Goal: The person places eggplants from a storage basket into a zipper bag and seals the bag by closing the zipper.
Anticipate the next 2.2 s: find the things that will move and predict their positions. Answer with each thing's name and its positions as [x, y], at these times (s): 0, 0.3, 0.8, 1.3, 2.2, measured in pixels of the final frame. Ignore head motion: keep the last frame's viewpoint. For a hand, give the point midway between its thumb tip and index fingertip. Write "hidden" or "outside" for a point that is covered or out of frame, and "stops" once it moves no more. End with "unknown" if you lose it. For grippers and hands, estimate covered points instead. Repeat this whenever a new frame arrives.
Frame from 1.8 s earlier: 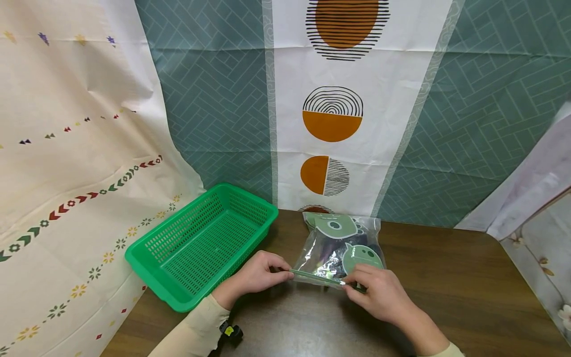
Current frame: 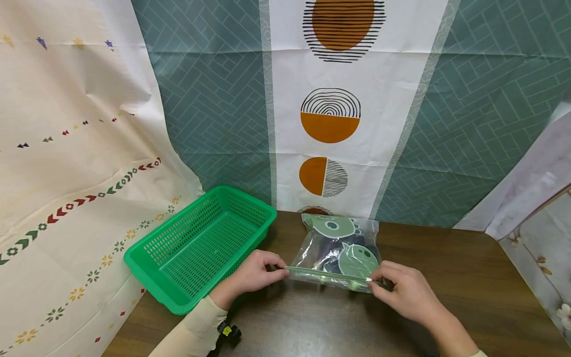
right hand: [369, 285] [373, 284] [379, 283] [385, 281] [389, 281]

